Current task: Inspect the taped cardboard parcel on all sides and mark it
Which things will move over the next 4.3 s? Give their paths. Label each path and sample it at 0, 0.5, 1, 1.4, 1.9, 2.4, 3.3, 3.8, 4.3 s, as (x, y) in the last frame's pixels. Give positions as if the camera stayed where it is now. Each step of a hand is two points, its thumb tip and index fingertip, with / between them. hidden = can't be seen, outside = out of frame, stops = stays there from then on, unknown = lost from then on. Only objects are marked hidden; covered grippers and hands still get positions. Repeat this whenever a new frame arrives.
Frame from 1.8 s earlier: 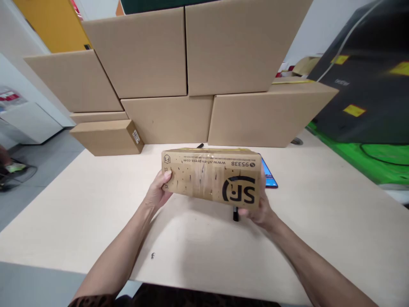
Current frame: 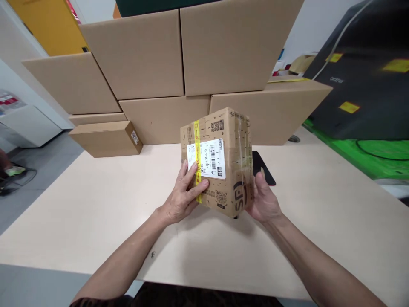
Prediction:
cardboard parcel with yellow tape: (217, 162) (228, 157) (205, 168) (199, 178) (204, 174) (221, 165) (221, 163) (225, 179) (197, 172)
left hand: (198, 193)/(206, 182) (207, 217)/(202, 176) (154, 188)/(193, 171) (185, 195)/(201, 181) (176, 187)/(193, 178) (178, 170)/(187, 158) (191, 199)/(172, 151) (193, 207)/(190, 158) (153, 168)/(169, 157)
right hand: (255, 169)/(228, 166) (231, 187)/(232, 166) (219, 192)/(229, 171) (227, 187)/(226, 172) (239, 169)/(229, 161) (245, 171)/(241, 156) (274, 166)/(243, 153) (266, 161)/(244, 152) (234, 190)/(240, 159)

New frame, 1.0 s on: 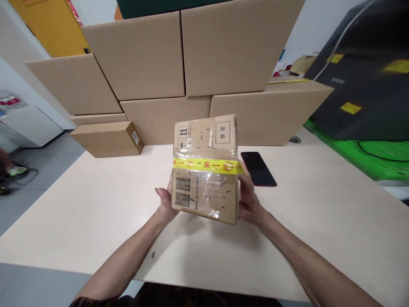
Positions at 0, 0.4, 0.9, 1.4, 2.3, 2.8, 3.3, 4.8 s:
cardboard parcel with yellow tape: (206, 169) (200, 179) (205, 175) (222, 166) (222, 164) (226, 179) (198, 173) (224, 175)
left hand: (155, 188)/(194, 171) (186, 195)/(202, 182) (177, 187)/(194, 178) (179, 171)/(188, 159) (192, 199)/(173, 152) (194, 208)/(191, 159) (154, 168)/(170, 157) (183, 172)/(191, 167)
right hand: (220, 193)/(230, 171) (228, 188)/(227, 173) (240, 170)/(230, 162) (246, 172)/(242, 157) (275, 167)/(244, 153) (267, 162)/(245, 152) (235, 190)/(241, 159) (248, 183)/(262, 152)

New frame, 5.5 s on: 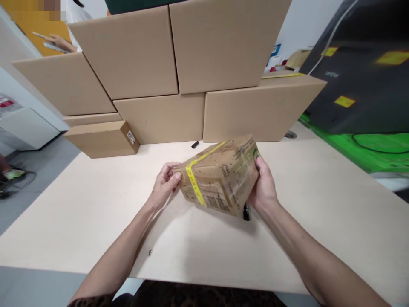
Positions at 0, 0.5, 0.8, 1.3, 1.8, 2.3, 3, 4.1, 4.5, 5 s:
cardboard parcel with yellow tape: (218, 177) (216, 174) (208, 162) (204, 178) (197, 180) (194, 184) (185, 184) (198, 174) (200, 174) (203, 175)
right hand: (259, 153)/(243, 156) (247, 160)/(238, 159) (242, 166)/(238, 162) (229, 187)/(225, 158) (223, 195)/(223, 153) (219, 205)/(222, 155) (209, 214)/(213, 155) (221, 180)/(222, 154) (226, 170)/(218, 160) (226, 175)/(221, 163)

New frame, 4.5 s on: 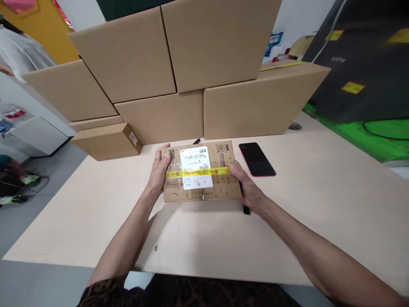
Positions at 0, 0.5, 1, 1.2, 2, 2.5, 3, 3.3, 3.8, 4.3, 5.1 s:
cardboard parcel with yellow tape: (201, 171) (205, 172) (204, 163) (210, 162) (205, 164) (199, 163) (209, 158) (204, 166) (210, 170) stops
left hand: (171, 151)/(169, 147) (176, 162)/(171, 149) (161, 162)/(167, 145) (183, 191)/(170, 147) (174, 168)/(168, 146) (173, 164)/(160, 146) (190, 188)/(173, 149) (171, 170)/(167, 149) (174, 168)/(177, 151) (179, 173)/(179, 151) (174, 163)/(179, 153)
right hand: (226, 166)/(219, 157) (227, 170)/(222, 159) (232, 168)/(224, 155) (242, 155)/(230, 152) (233, 164)/(236, 144) (218, 188)/(234, 143) (235, 168)/(237, 144) (228, 175)/(232, 150) (232, 166)/(231, 148) (233, 164)/(229, 152) (233, 166)/(233, 152)

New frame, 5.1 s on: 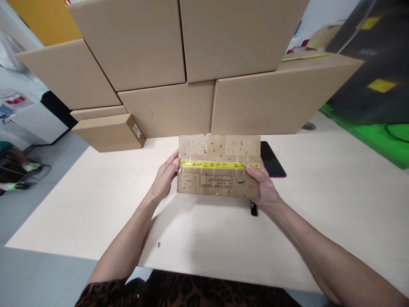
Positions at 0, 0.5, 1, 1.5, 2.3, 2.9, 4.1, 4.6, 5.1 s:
cardboard parcel with yellow tape: (219, 166) (220, 165) (217, 167) (216, 168) (215, 167) (216, 166) (201, 157) (200, 177) (218, 160)
left hand: (181, 158)/(185, 148) (182, 163)/(184, 149) (188, 165)/(180, 154) (191, 165)/(179, 154) (186, 164)/(181, 153) (184, 162)/(181, 149) (172, 162)/(170, 158) (169, 155)/(176, 157) (201, 177)/(198, 159)
right hand: (244, 165)/(243, 150) (244, 165)/(244, 148) (242, 166)/(241, 149) (241, 167)/(240, 148) (239, 167)/(240, 148) (242, 164)/(239, 150) (239, 179)/(242, 149) (227, 195)/(221, 159) (234, 175)/(232, 155)

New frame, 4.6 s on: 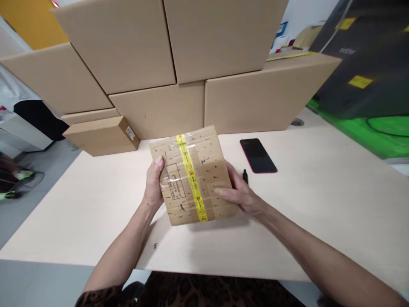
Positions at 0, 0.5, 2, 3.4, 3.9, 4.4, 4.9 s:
cardboard parcel with yellow tape: (193, 177) (210, 159) (213, 158) (194, 154) (196, 157) (187, 148) (207, 169)
left hand: (161, 156)/(169, 158) (194, 177)/(191, 159) (183, 172)/(167, 147) (168, 166)/(183, 158) (162, 156)/(176, 153) (181, 167)/(175, 150) (188, 176)/(189, 154)
right hand: (219, 192)/(213, 158) (226, 173)/(224, 154) (250, 149)/(237, 145) (210, 195)/(248, 156) (212, 191)/(245, 153) (216, 186)/(219, 153) (229, 173)/(229, 144)

